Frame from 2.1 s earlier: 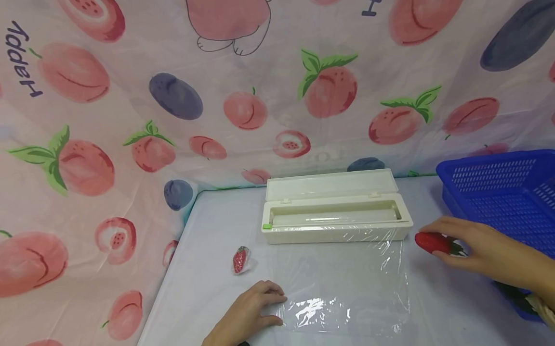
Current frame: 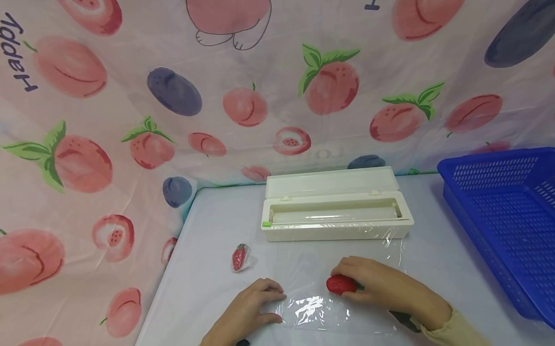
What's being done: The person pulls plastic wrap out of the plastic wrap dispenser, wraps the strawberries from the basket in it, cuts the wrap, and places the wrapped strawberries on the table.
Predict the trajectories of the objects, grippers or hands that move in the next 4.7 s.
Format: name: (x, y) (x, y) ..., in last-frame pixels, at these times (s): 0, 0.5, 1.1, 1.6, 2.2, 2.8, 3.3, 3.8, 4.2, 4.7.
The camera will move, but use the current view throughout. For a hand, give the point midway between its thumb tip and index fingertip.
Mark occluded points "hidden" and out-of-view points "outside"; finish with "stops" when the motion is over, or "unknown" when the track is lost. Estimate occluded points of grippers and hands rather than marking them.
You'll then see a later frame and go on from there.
red strawberry with green leaves: (342, 284) (334, 294) stops
right hand: (338, 287) (331, 296) (329, 300) (343, 292) (374, 297) (390, 310) (392, 318) (393, 323) stops

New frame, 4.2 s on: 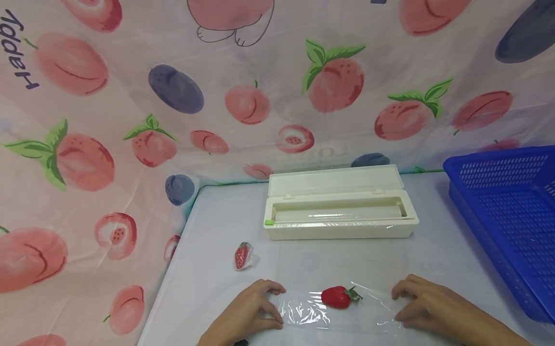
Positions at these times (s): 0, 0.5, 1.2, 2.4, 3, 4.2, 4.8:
red strawberry with green leaves: (337, 297) (337, 297) (337, 297) (336, 282) (334, 277) (332, 270) (332, 269)
sheet of clear plastic wrap: (342, 282) (341, 280) (338, 274) (335, 265) (334, 263) (335, 259) (334, 258)
left hand: (284, 325) (284, 325) (284, 309) (280, 281) (280, 269) (281, 265) (280, 262)
right hand: (400, 324) (399, 323) (397, 326) (391, 276) (387, 266) (385, 262) (383, 264)

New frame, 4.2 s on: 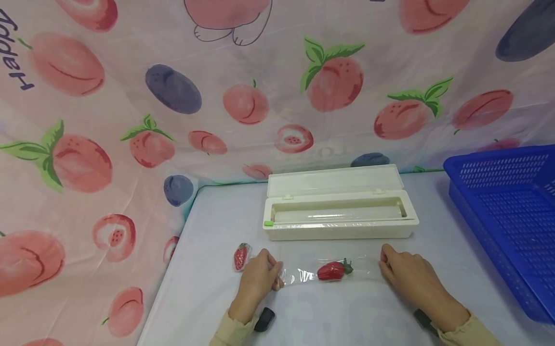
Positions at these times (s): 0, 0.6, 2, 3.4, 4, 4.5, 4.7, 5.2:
red strawberry with green leaves: (332, 271) (332, 270) (331, 267) (329, 263) (329, 258) (329, 250) stops
sheet of clear plastic wrap: (335, 261) (333, 261) (336, 259) (334, 259) (335, 256) (335, 251) stops
left hand: (281, 266) (279, 263) (302, 275) (293, 265) (291, 258) (289, 249) (288, 248) (283, 243)
right hand: (385, 263) (383, 265) (381, 269) (382, 267) (386, 256) (385, 247) stops

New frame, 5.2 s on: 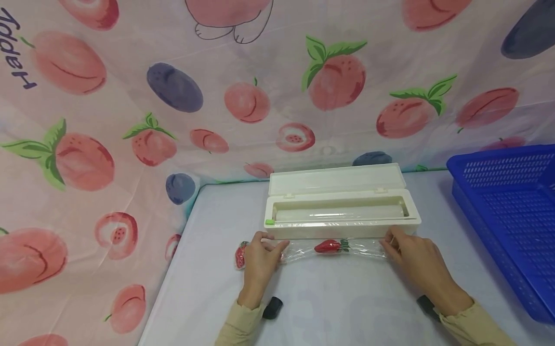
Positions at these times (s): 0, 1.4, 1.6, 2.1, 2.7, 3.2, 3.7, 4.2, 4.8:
sheet of clear plastic wrap: (336, 247) (336, 248) (335, 248) (334, 246) (359, 248) stops
left hand: (284, 242) (286, 243) (283, 241) (273, 229) (281, 220) stops
right hand: (386, 244) (389, 242) (389, 243) (382, 238) (342, 231) (314, 228) (294, 224) (277, 222) (272, 222)

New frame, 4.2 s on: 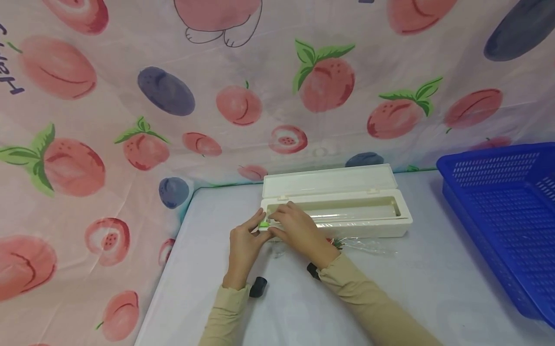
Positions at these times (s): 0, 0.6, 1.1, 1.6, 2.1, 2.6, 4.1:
green slide cutter of the dispenser: (264, 224) (263, 224) (265, 224) (268, 223) (268, 224) (270, 223) (325, 220)
right hand: (271, 224) (266, 224) (269, 224) (272, 223) (273, 223) (274, 223) (327, 222)

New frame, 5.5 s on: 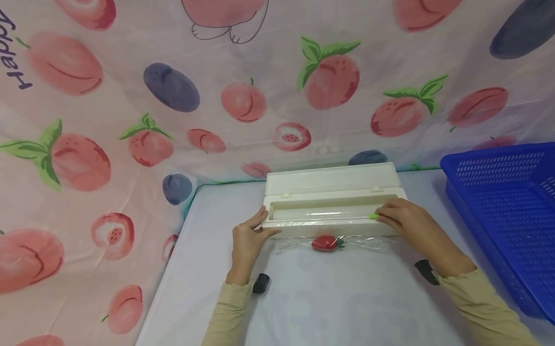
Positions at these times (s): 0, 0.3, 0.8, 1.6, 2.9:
green slide cutter of the dispenser: (374, 216) (381, 216) (393, 216) (402, 215) (407, 215)
right hand: (378, 216) (385, 217) (397, 217) (407, 216) (363, 225)

